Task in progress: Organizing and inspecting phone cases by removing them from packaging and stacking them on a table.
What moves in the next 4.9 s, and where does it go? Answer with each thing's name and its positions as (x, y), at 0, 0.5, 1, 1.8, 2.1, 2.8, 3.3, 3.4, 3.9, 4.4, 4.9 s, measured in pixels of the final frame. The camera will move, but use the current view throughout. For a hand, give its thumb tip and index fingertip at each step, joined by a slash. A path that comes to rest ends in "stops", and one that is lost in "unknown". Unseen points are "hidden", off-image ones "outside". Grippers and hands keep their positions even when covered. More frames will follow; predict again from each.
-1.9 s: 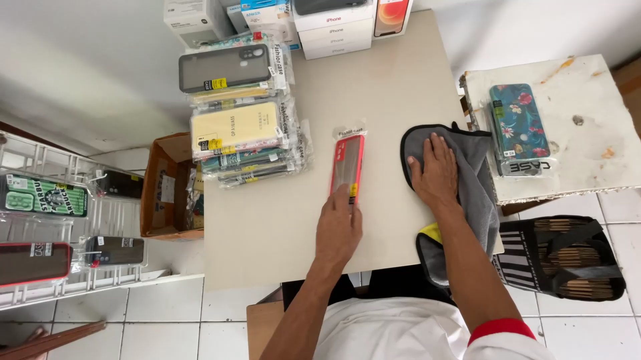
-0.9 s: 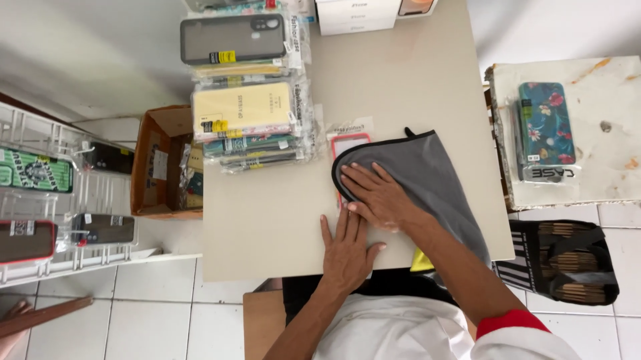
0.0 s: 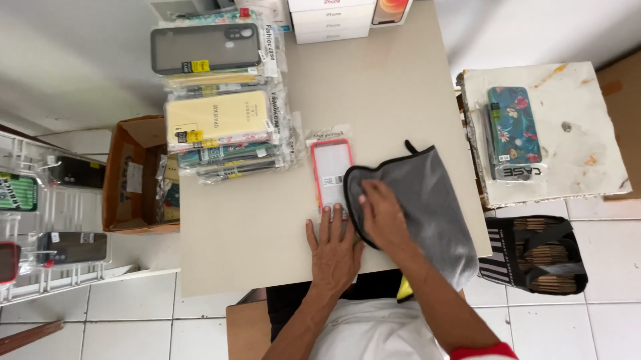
red-edged phone case in clear plastic sleeve: (333, 179) (333, 179) (333, 179) (333, 179) (333, 179) (338, 185) (346, 203) (349, 203) (340, 203) stops
gray and yellow cleaning cloth: (419, 210) (408, 195) (410, 196) (406, 188) (423, 179) (423, 167) stops
left hand: (363, 240)/(352, 217) (366, 238)/(352, 215) (370, 242)/(354, 212) (368, 242)/(356, 213) (363, 245)/(347, 213) (335, 201)/(323, 174) (332, 163)/(336, 167) (338, 165)/(337, 167) (334, 150)/(339, 150) (332, 153)/(332, 147) (324, 147)/(331, 145)
right hand: (362, 198)/(362, 182) (341, 164)/(348, 143) (354, 183)/(347, 180) (370, 125)/(362, 120) (403, 112)/(419, 88) (354, 184)/(361, 167) (363, 196)/(361, 175) (362, 181)/(361, 162) (350, 143)/(350, 143) (347, 142)/(346, 144) (348, 138)/(346, 152)

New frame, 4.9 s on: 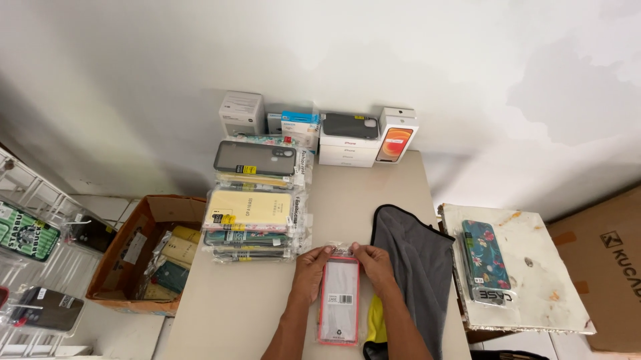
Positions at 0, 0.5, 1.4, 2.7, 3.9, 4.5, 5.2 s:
red-edged phone case in clear plastic sleeve: (340, 298) (343, 276) (360, 256) (349, 242) (347, 246) (350, 245) (357, 247)
left hand: (332, 248)/(337, 248) (336, 250)/(336, 247) (347, 258)/(336, 258) (342, 252)/(346, 246) (332, 269)/(331, 247) (336, 267)/(331, 247) (333, 274)/(332, 254)
right hand: (352, 244)/(348, 256) (361, 238)/(357, 244) (373, 248)/(365, 239) (362, 251)/(371, 237) (355, 258)/(359, 243) (359, 258)/(361, 244) (368, 260)/(368, 247)

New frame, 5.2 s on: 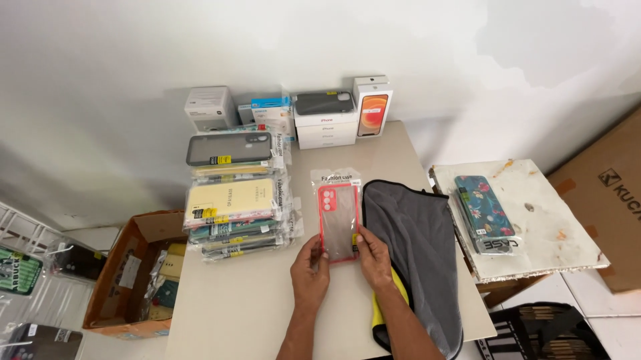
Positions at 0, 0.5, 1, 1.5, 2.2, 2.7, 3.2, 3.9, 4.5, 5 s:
red-edged phone case in clear plastic sleeve: (340, 221) (340, 223) (336, 233) (348, 241) (350, 257) (351, 262) (352, 261) (354, 249) (346, 249) (346, 241)
left hand: (323, 255)/(319, 235) (327, 256)/(322, 238) (321, 239)/(318, 230) (332, 247)/(330, 238) (336, 226)/(333, 218) (337, 225)/(334, 224) (333, 218)/(337, 221) (337, 225)/(328, 216) (330, 222)/(338, 219) (332, 228)/(332, 222)
right hand: (359, 237)/(357, 224) (363, 235)/(355, 230) (353, 238)/(352, 229) (364, 203)/(362, 204) (364, 206)/(360, 214) (352, 211)/(354, 215) (356, 211)/(355, 217) (381, 201)/(374, 209) (348, 221)/(346, 210) (368, 208)/(369, 200)

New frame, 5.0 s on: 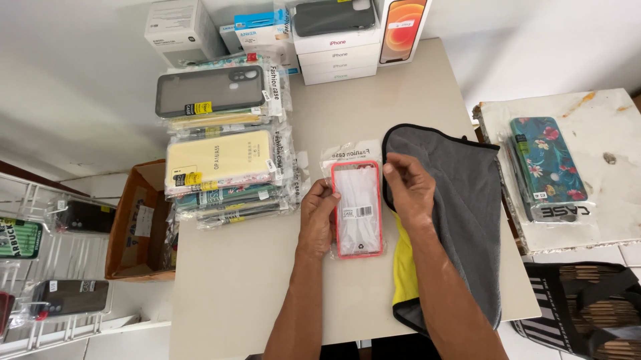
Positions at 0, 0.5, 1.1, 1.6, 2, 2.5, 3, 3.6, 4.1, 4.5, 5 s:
red-edged phone case in clear plastic sleeve: (358, 208) (359, 214) (357, 224) (360, 229) (361, 234) (361, 241) (359, 239) (365, 215) (365, 207) (361, 191) (385, 169)
left hand: (339, 193)/(340, 185) (332, 182)/(337, 181) (327, 180)/(328, 183) (331, 183)/(331, 188) (328, 184)/(330, 184) (340, 185)/(338, 187) (336, 181)/(336, 187) (336, 185)/(334, 174) (347, 193)/(342, 185) (334, 187)/(333, 180) (342, 193)/(346, 184)
right hand: (387, 166)/(388, 156) (379, 167)/(376, 167) (373, 172)/(369, 175) (371, 177)/(373, 178) (373, 175)/(371, 173) (360, 183)/(359, 182) (365, 176)/(358, 176) (394, 162)/(388, 172) (404, 157)/(393, 165) (373, 170)/(372, 171) (406, 156)/(402, 158)

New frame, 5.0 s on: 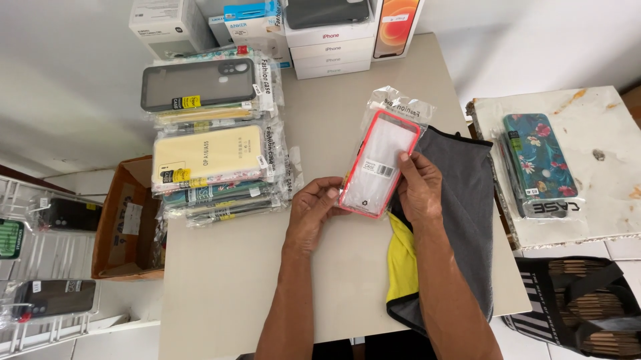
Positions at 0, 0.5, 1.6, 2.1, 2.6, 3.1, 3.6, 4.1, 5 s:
red-edged phone case in clear plastic sleeve: (381, 164) (355, 141) (351, 142) (351, 149) (350, 144) (346, 143) (358, 152) (359, 162) (359, 149)
left hand: (338, 189)/(341, 179) (329, 184)/(324, 171) (323, 182)/(323, 177) (326, 189)/(326, 186) (324, 183)/(326, 179) (340, 188)/(325, 178) (349, 193)/(336, 179) stops
right hand: (402, 151)/(397, 153) (367, 192)/(367, 174) (373, 181)/(370, 173) (371, 182)/(367, 175) (374, 178)/(370, 172) (388, 162)/(371, 172) (353, 193)/(354, 183) (351, 193)/(354, 181) (360, 183)/(367, 169)

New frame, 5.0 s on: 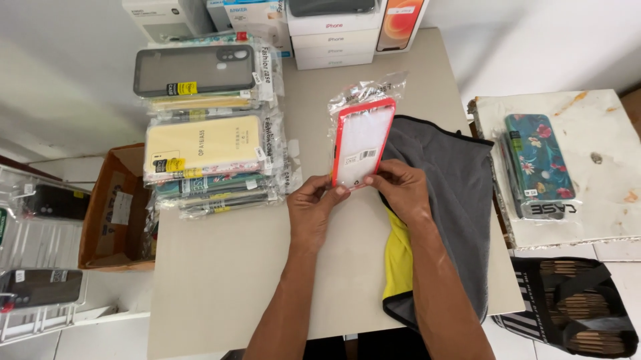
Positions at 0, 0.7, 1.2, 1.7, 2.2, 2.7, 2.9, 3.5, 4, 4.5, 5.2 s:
red-edged phone case in clear plastic sleeve: (362, 145) (357, 148) (362, 176) (343, 197) (341, 203) stops
left hand: (347, 186)/(338, 177) (338, 188)/(330, 176) (340, 219)/(341, 216) (329, 246)/(321, 236) (328, 247)/(315, 229) (333, 252)/(320, 234) stops
right hand: (360, 179)/(369, 166) (362, 183)/(364, 178) (376, 216)/(378, 213) (361, 230)/(366, 219) (363, 233)/(373, 218) (353, 246)/(364, 224) (355, 246)/(365, 226) (354, 246)/(366, 226) (354, 247)/(363, 230) stops

